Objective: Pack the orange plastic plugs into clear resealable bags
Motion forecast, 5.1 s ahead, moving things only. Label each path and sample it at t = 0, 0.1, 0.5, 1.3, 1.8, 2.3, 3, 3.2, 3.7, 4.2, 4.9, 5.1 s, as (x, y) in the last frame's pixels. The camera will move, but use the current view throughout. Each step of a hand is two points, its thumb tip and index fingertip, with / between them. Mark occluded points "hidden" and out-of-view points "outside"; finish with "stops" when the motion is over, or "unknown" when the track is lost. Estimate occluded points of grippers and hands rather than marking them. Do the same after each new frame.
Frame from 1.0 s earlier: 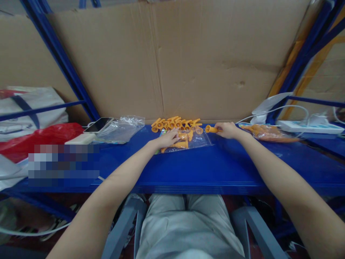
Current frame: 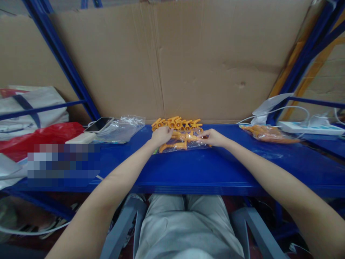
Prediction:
orange plastic plug: (195, 138) (194, 139) (189, 141) hidden hidden hidden hidden hidden hidden hidden hidden hidden
orange plastic plug: (199, 127) (199, 127) (199, 127) (199, 127) (199, 127) (199, 127) (201, 130) (201, 129) (203, 129) (208, 128) (208, 122) (212, 122)
right hand: (197, 141)/(195, 142) (196, 141)/(195, 143) (193, 142)/(191, 141) (193, 144)/(203, 146) (191, 144)/(191, 145) (200, 136)/(197, 137) (202, 133)/(198, 129) (205, 131)/(201, 129) (207, 132)/(201, 131) (210, 132)/(207, 130) (211, 126)/(207, 125) (211, 127)/(211, 125)

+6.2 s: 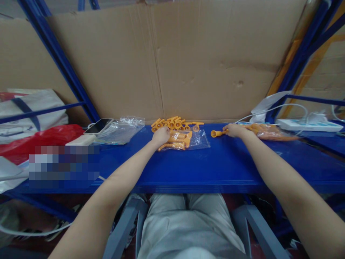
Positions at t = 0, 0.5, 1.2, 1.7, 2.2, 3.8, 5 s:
orange plastic plug: (219, 133) (205, 136) (196, 140) (187, 138) hidden hidden hidden
left hand: (167, 131)/(169, 132) (167, 131)/(169, 132) (168, 129)/(169, 132) (171, 127)/(170, 132) (182, 134)/(182, 133) (171, 129)/(167, 139) unknown
right hand: (227, 132)/(223, 131) (213, 135)/(210, 135) (199, 140)/(198, 141) (195, 135)/(195, 135) (196, 136)/(196, 132) (186, 141)/(191, 138) (194, 126)/(195, 141)

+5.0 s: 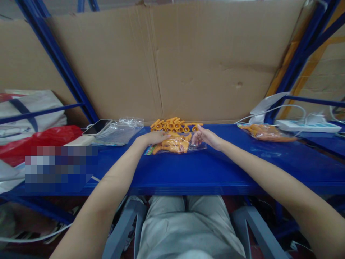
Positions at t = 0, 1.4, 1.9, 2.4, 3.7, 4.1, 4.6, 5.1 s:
clear resealable bag with colorful header: (176, 145) (189, 150) (190, 151) (190, 150) (190, 150) (193, 150) (193, 150) (189, 151)
right hand: (193, 127)/(194, 142) (199, 132)/(206, 138) (199, 132)/(202, 132) (199, 135)/(200, 132) (207, 137)/(205, 139) (208, 137)/(206, 139) (207, 137)/(205, 139) (195, 133)/(204, 140)

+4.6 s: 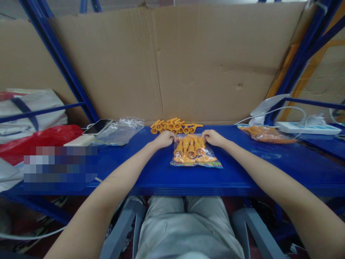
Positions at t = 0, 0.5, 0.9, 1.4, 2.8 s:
clear resealable bag with colorful header: (193, 151) (189, 151) (188, 151) (182, 153) (184, 155)
left hand: (170, 139)/(175, 143) (170, 138)/(175, 141) (170, 139)/(175, 141) (176, 137)/(178, 140) (187, 139)/(190, 141)
right hand: (207, 138)/(205, 140) (195, 134)/(204, 141) (195, 137)/(194, 134) (191, 142)/(193, 143) (190, 137)/(193, 144)

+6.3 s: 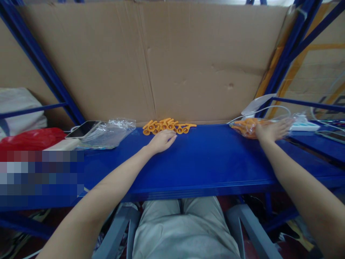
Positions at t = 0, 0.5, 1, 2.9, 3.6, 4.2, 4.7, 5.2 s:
clear resealable bag with colorful header: hidden hidden hidden (113, 132) (160, 135) (158, 136) (154, 135) (153, 136)
left hand: (176, 137)/(178, 138) (176, 137)/(178, 140) (176, 138)/(177, 141) (126, 125)/(121, 126) (159, 146)/(160, 148) (165, 140)/(159, 146) (159, 138)/(154, 143) (158, 139)/(155, 132)
right hand: (257, 124)/(286, 120) (239, 130)/(257, 123) (247, 128)/(256, 125) (222, 138)/(216, 134) (222, 138)/(217, 136) (220, 137)/(213, 135) (201, 132)/(192, 129) (195, 131)/(187, 129)

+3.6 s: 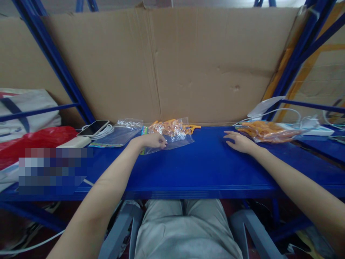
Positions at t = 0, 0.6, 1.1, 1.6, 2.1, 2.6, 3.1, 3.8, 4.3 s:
clear resealable bag with colorful header: (165, 136) (163, 137) (159, 136) (157, 137) (158, 137) (158, 137) (156, 143) (156, 145) (162, 145)
orange plastic plug: (191, 129) (191, 129) (191, 129) (193, 130) (197, 129) (201, 130) (202, 124) (188, 134) (184, 136)
left hand: (164, 146)/(164, 149) (170, 141)/(163, 146) (164, 139)/(158, 144) (163, 139)/(159, 133) (163, 140)/(163, 134) (162, 143)/(163, 144) (171, 141)/(176, 136) (172, 139)/(174, 139) (174, 134)/(177, 134)
right hand: (227, 140)/(222, 138) (225, 140)/(218, 137) (205, 134)/(196, 131) (199, 132)/(191, 130) (195, 133)/(196, 129) (202, 133)/(205, 132) (205, 124)/(205, 121) (193, 131)/(190, 126) (188, 133)/(187, 130)

